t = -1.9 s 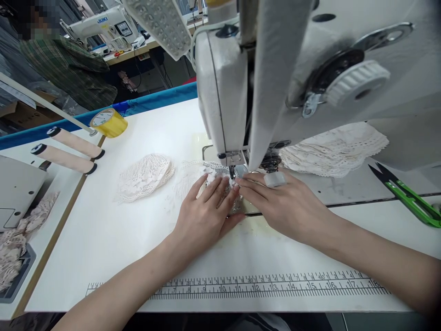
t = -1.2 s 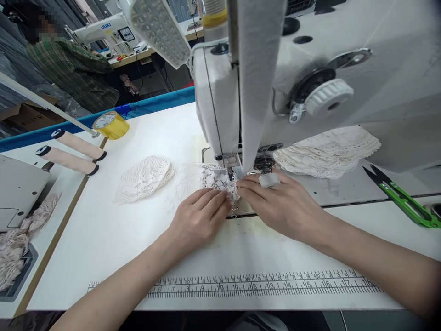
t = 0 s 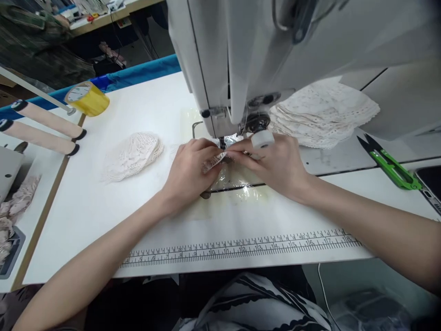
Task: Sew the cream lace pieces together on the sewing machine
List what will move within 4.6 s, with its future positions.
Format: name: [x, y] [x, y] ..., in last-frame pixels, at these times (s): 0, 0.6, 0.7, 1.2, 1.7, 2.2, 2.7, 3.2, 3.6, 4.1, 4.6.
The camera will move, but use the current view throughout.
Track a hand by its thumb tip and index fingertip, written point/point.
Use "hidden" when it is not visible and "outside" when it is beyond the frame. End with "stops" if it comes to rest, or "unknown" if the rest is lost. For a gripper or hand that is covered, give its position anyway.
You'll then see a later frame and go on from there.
cream lace piece: [216, 160] [219, 156] [217, 157] [207, 157] [200, 154] [199, 151] [199, 151] [201, 145] [199, 145] [195, 136] [193, 139]
left hand: [224, 163]/[226, 155] [229, 156]/[226, 153] [227, 155]/[226, 155] [217, 176]/[228, 167] [217, 178]/[229, 166] [216, 171]/[227, 161] [215, 181]/[227, 168] [217, 175]/[225, 164] [215, 169]/[224, 158] [215, 163]/[221, 150] [190, 156]/[191, 160]
right hand: [229, 149]/[236, 153] [231, 146]/[235, 151] [231, 146]/[235, 151] [238, 169]/[232, 173] [248, 168]/[232, 171] [250, 164]/[231, 165] [253, 161]/[232, 165] [252, 159]/[230, 160] [252, 158]/[230, 154] [253, 155]/[232, 156] [246, 155]/[236, 149]

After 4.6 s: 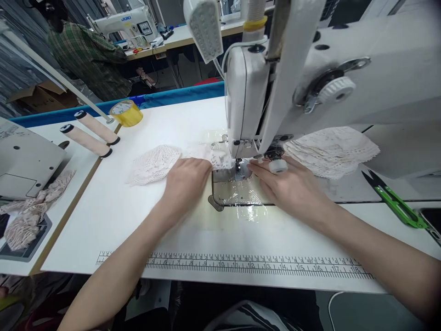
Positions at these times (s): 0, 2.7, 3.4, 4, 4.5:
cream lace piece: [214, 156] hidden outside outside [234, 330]

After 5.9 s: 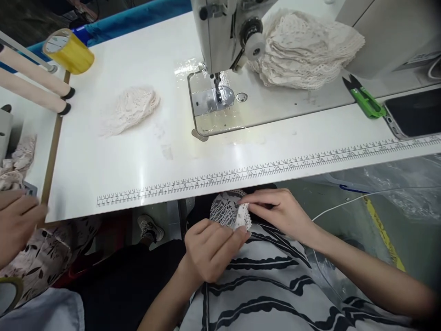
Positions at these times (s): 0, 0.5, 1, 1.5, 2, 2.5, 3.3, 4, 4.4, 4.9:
cream lace piece: [231, 211] [240, 212] [238, 212] [238, 212] [238, 213] [234, 230] [145, 172] [161, 184] [125, 149] [126, 109]
left hand: [242, 234]/[244, 231] [243, 233]/[248, 230] [245, 231]/[249, 230] [245, 232]/[250, 232] [246, 236]/[252, 234] [230, 251]/[233, 212] [93, 172]/[110, 151] [136, 183]/[138, 176] [67, 126]/[72, 131] [102, 116]/[103, 118]
right hand: [246, 203]/[237, 205] [249, 195]/[239, 198] [250, 196]/[240, 197] [247, 199]/[238, 197] [247, 199]/[237, 196] [236, 224]/[227, 234] [139, 161]/[113, 151] [153, 164]/[160, 166] [108, 117]/[117, 124] [137, 100]/[127, 101]

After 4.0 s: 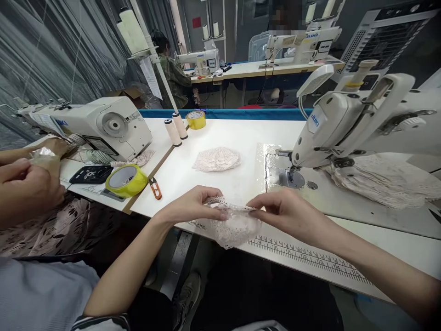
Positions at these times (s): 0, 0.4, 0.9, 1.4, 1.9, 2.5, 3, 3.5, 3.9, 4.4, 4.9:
cream lace piece: [233, 225] [216, 185] [217, 158] [222, 159] [222, 157] [225, 157] [215, 159] stops
left hand: [230, 218]/[225, 212] [207, 164]/[202, 166] [207, 158]/[205, 159] [209, 164]/[206, 165] [221, 152]/[220, 145] [229, 163]/[229, 148] [289, 194]/[290, 181] [288, 183]/[285, 168] [285, 180]/[283, 168] [283, 173]/[271, 168] [282, 179]/[281, 167]
right hand: [247, 210]/[243, 212] [232, 169]/[229, 173] [231, 157]/[225, 155] [233, 163]/[226, 161] [225, 178]/[219, 162] [260, 227]/[255, 193] [322, 195]/[300, 186] [334, 193]/[316, 187] [326, 184]/[308, 178] [305, 173]/[301, 175] [312, 174]/[299, 172]

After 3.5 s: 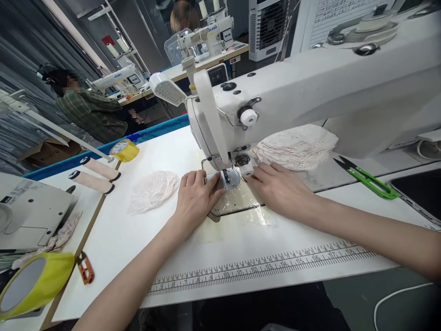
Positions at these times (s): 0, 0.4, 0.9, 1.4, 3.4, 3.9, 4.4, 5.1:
cream lace piece: hidden hidden hidden hidden hidden [284, 149] [287, 149] [237, 240]
left hand: [223, 189]/[219, 172] [221, 186]/[218, 172] [219, 178]/[212, 175] [219, 185]/[216, 172] [232, 213]/[225, 185] [235, 215]/[228, 187] [229, 209]/[222, 193] [229, 222]/[231, 229]
right hand: [262, 181]/[250, 179] [253, 175]/[241, 173] [236, 170]/[237, 171] [241, 169]/[233, 169] [298, 152]/[291, 139] [301, 145]/[296, 146] [306, 133]/[304, 132] [264, 243]/[272, 252]

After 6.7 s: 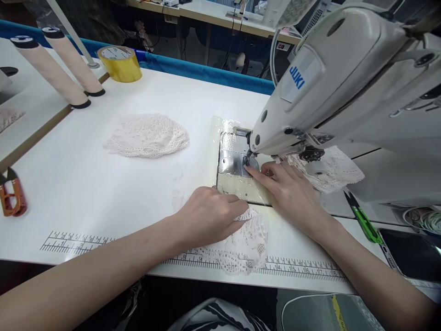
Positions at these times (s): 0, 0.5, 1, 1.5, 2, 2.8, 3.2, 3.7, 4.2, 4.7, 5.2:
cream lace piece: [238, 242] [239, 243] [238, 243] [237, 244] [235, 230] [246, 222] [249, 225] [245, 226] [248, 233] [249, 234] [245, 234]
left hand: [246, 215]/[231, 218] [244, 217]/[233, 217] [234, 212]/[234, 217] [231, 210]/[234, 219] [248, 207]/[250, 205] [251, 197]/[241, 195] [237, 193]/[240, 200] [240, 194]/[243, 201] [248, 202]/[274, 196] [248, 203]/[270, 200] [245, 204]/[248, 207]
right hand: [273, 180]/[249, 168] [271, 179]/[253, 165] [268, 176]/[253, 161] [268, 174]/[251, 158] [257, 217]/[245, 195] [263, 196]/[260, 202] [272, 198]/[267, 199] [263, 202]/[253, 203] [269, 225]/[260, 226] [267, 229]/[261, 227] [272, 200]/[261, 206]

